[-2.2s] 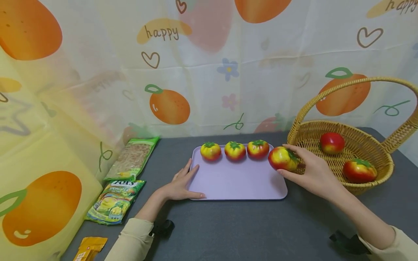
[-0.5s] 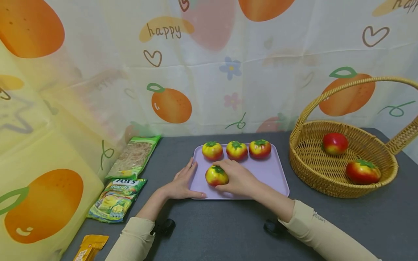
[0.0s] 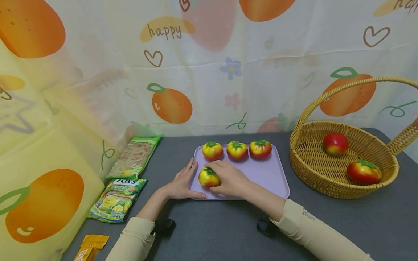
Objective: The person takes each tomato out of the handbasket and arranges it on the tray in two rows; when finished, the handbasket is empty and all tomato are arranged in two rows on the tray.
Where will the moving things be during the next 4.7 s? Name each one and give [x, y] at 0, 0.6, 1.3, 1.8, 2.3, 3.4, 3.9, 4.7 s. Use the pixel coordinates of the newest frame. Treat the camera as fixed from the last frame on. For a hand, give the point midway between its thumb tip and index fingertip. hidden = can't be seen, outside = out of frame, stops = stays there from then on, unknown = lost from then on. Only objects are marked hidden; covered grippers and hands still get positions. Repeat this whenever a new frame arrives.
right hand: [204, 177] [202, 178] [203, 178] [213, 176] [234, 171] [293, 153] [319, 152] [323, 144]

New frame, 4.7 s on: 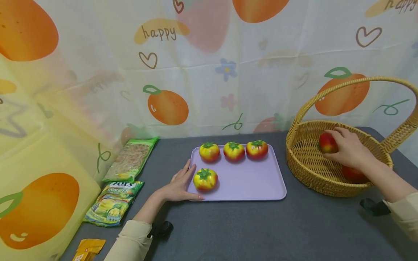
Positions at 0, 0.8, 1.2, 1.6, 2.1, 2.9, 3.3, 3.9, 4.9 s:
yellow-red tomato: [330, 143] [329, 143] [328, 143] [329, 143] [329, 144] [313, 152] [288, 162] [256, 170] [237, 177]
right hand: [319, 143] [317, 143] [317, 143] [319, 143] [318, 144] [304, 149] [281, 160] [247, 168] [230, 175]

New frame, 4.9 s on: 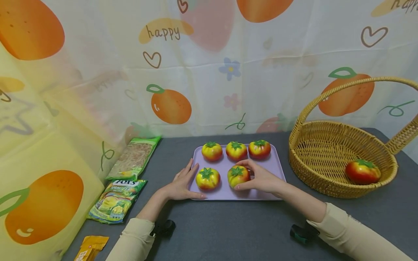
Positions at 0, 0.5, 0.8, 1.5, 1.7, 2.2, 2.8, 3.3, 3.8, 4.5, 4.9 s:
right hand: [232, 174] [232, 175] [232, 174] [231, 175] [232, 175] [238, 174] [263, 172] [293, 167] [326, 160] [344, 166] [345, 170]

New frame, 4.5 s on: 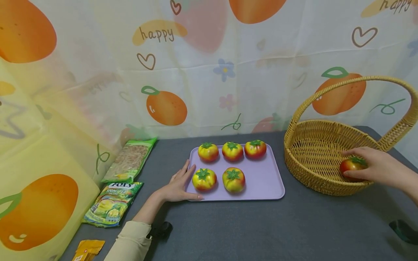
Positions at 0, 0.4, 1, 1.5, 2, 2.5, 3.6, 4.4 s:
mostly red tomato: [355, 168] [353, 168] [352, 168] [344, 166] [333, 161] [318, 159] [268, 179] hidden
right hand: [338, 164] [339, 168] [339, 169] [328, 166] [318, 160] [303, 160] [256, 180] unknown

